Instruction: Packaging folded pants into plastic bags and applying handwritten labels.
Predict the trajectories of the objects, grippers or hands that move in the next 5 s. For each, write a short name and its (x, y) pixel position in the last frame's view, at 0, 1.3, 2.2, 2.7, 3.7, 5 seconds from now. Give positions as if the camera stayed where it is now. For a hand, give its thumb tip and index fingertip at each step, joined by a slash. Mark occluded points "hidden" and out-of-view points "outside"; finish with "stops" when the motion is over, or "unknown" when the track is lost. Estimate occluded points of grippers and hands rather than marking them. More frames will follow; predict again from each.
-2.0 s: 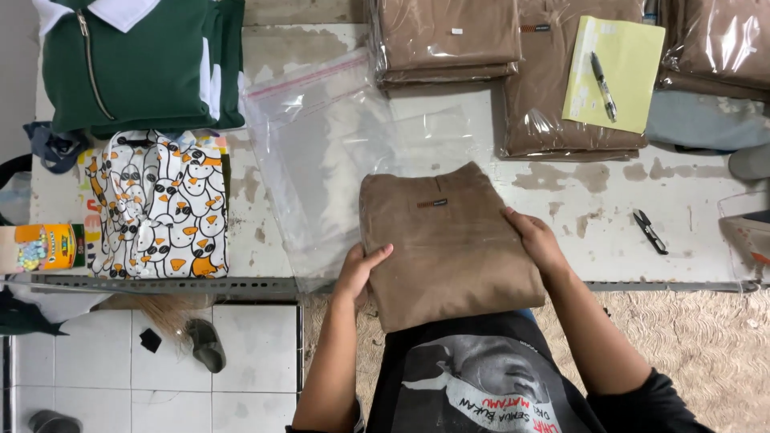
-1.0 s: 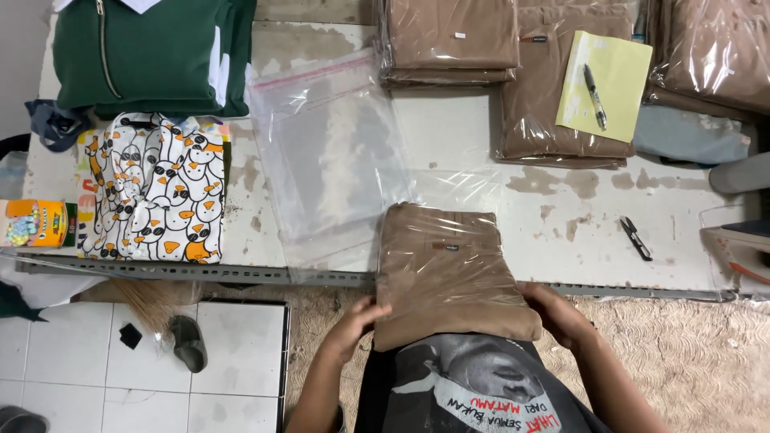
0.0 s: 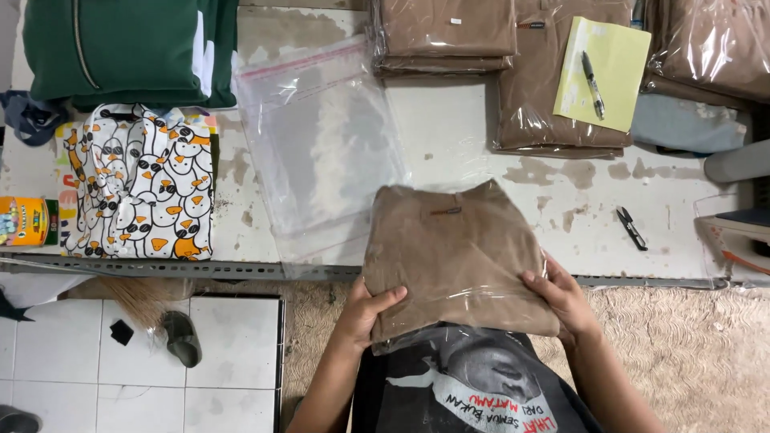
folded brown pants: (457, 262) (435, 184) (436, 182) (436, 193) (441, 182) (443, 197)
clear plastic bag: (457, 267) (435, 190) (436, 188) (435, 196) (443, 189) (446, 205)
left hand: (410, 290)/(398, 267) (399, 254)/(392, 230) (392, 257)/(376, 238) (398, 272)/(383, 251) (414, 281)/(416, 283) (417, 298)/(417, 295)
right hand: (521, 271)/(518, 247) (489, 249)/(509, 223) (495, 258)/(514, 231) (504, 264)/(509, 260) (481, 276)/(473, 259) (537, 265)/(535, 270)

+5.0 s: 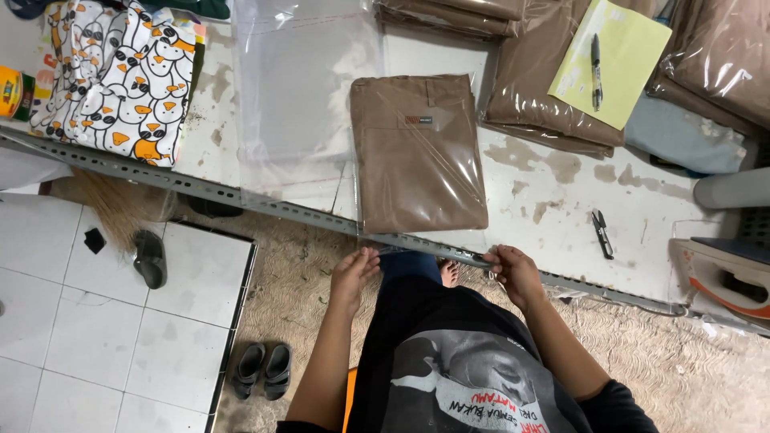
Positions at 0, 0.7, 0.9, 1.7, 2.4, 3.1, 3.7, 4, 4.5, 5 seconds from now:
left hand: (366, 248)/(370, 248) (353, 259)/(363, 263) (371, 261)/(373, 260) (388, 262)/(386, 254) (369, 261)/(368, 258) (363, 261)/(372, 253) (376, 264)/(376, 254) (374, 262)/(377, 257) stops

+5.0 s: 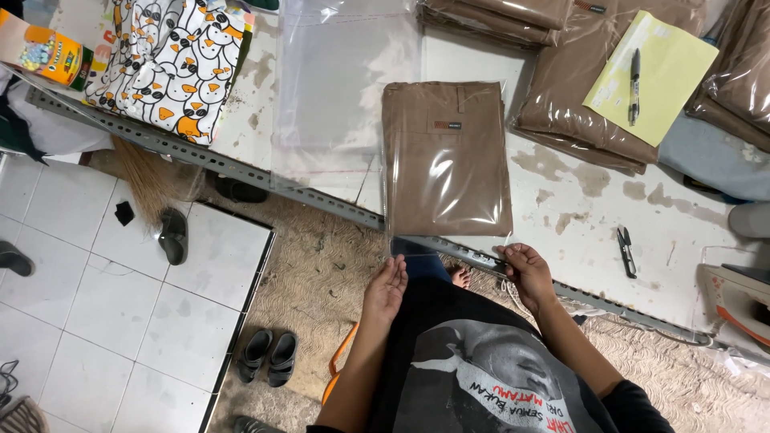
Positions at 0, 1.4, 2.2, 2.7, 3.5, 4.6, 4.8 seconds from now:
folded brown pants: (446, 159) (445, 169) (473, 124) (449, 149) stops
clear plastic bag: (446, 167) (444, 174) (477, 124) (448, 157) (449, 148) stops
left hand: (392, 261)/(395, 258) (386, 222)/(384, 221) (489, 203)/(504, 152) (412, 237)/(405, 210) (393, 217)/(389, 200) (390, 239)/(368, 224) (407, 244)/(399, 214)
right hand: (506, 248)/(511, 247) (475, 253)/(493, 227) (524, 173)/(523, 167) (513, 228)/(521, 214) (496, 219)/(495, 219) (528, 224)/(530, 209) (484, 243)/(492, 209)

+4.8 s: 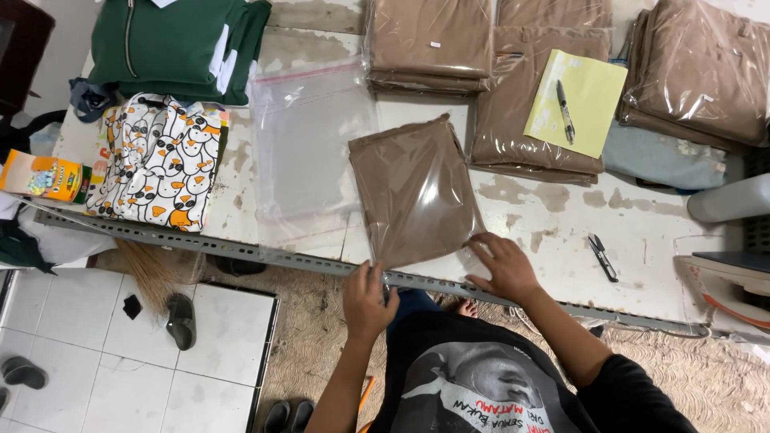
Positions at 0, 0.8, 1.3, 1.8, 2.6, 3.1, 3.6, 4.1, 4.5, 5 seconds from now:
left hand: (393, 288)/(380, 262) (408, 288)/(418, 269) (404, 287)/(414, 272) (395, 279)/(404, 261) (383, 292)/(388, 282) (376, 277)/(383, 278) (376, 274)/(380, 275) (381, 277)/(363, 271) (408, 275)/(382, 252) (373, 272)/(346, 256)
right hand: (465, 274)/(465, 241) (456, 292)/(446, 259) (485, 272)/(471, 260) (493, 253)/(485, 252) (482, 246)/(481, 243) (483, 242)/(488, 242) (487, 236)/(497, 239) (486, 238)/(497, 234) (488, 232)/(499, 201) (506, 211)/(492, 199)

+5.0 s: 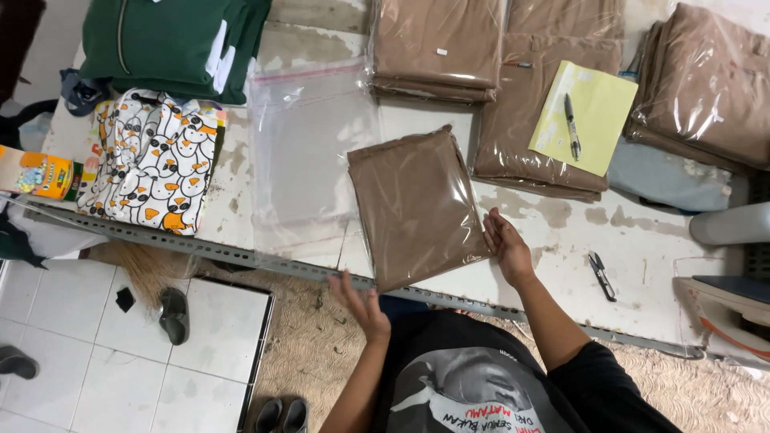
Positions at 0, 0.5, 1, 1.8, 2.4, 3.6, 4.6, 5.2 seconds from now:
folded brown pants: (417, 207) (423, 206) (429, 212) (413, 220) (401, 210) stops
clear plastic bag: (417, 207) (423, 206) (429, 212) (413, 220) (401, 210) stops
yellow label sheet: (582, 118) (582, 118) (582, 118) (582, 118) (584, 112) (549, 142) stops
black and clear pen: (571, 126) (571, 126) (571, 126) (571, 126) (565, 112) (586, 155) stops
left hand: (369, 284)/(342, 266) (402, 283)/(398, 283) (405, 280)/(363, 251) (432, 302)/(440, 270) (526, 186)/(531, 167) (532, 144)/(538, 116) stops
right hand: (507, 225)/(492, 211) (436, 297)/(440, 252) (512, 233)/(499, 220) (590, 276)/(593, 272) (559, 132)/(558, 114) (555, 133)/(558, 140) stops

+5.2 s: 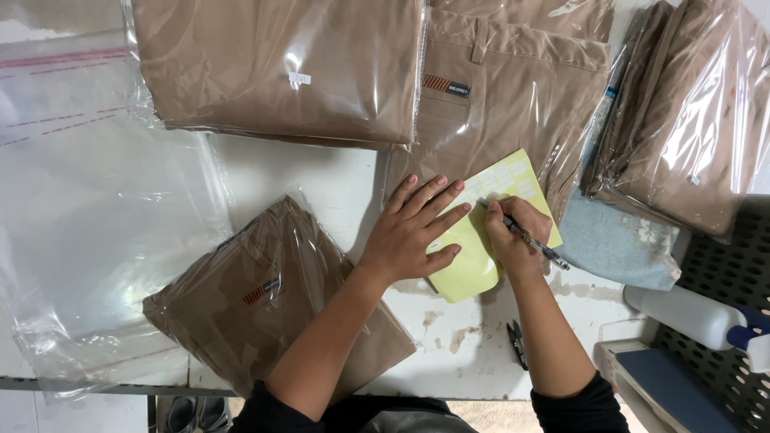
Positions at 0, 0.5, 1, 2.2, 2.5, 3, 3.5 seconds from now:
folded brown pants: (272, 303) (272, 303) (272, 303) (272, 303) (272, 303) (272, 303) (276, 338)
clear plastic bag: (272, 303) (272, 303) (272, 303) (272, 303) (272, 303) (272, 303) (276, 338)
yellow label sheet: (484, 231) (484, 230) (483, 227) (381, 421) outside outside outside
black and clear pen: (526, 236) (522, 233) (575, 240) (487, 205) stops
left hand: (461, 243)/(473, 204) (460, 243)/(474, 203) (460, 244)/(467, 191) outside outside outside outside
right hand: (494, 201)/(497, 217) (492, 200)/(494, 214) (570, 199)/(563, 186) outside outside (365, 357)/(366, 367) (301, 392)/(318, 359)

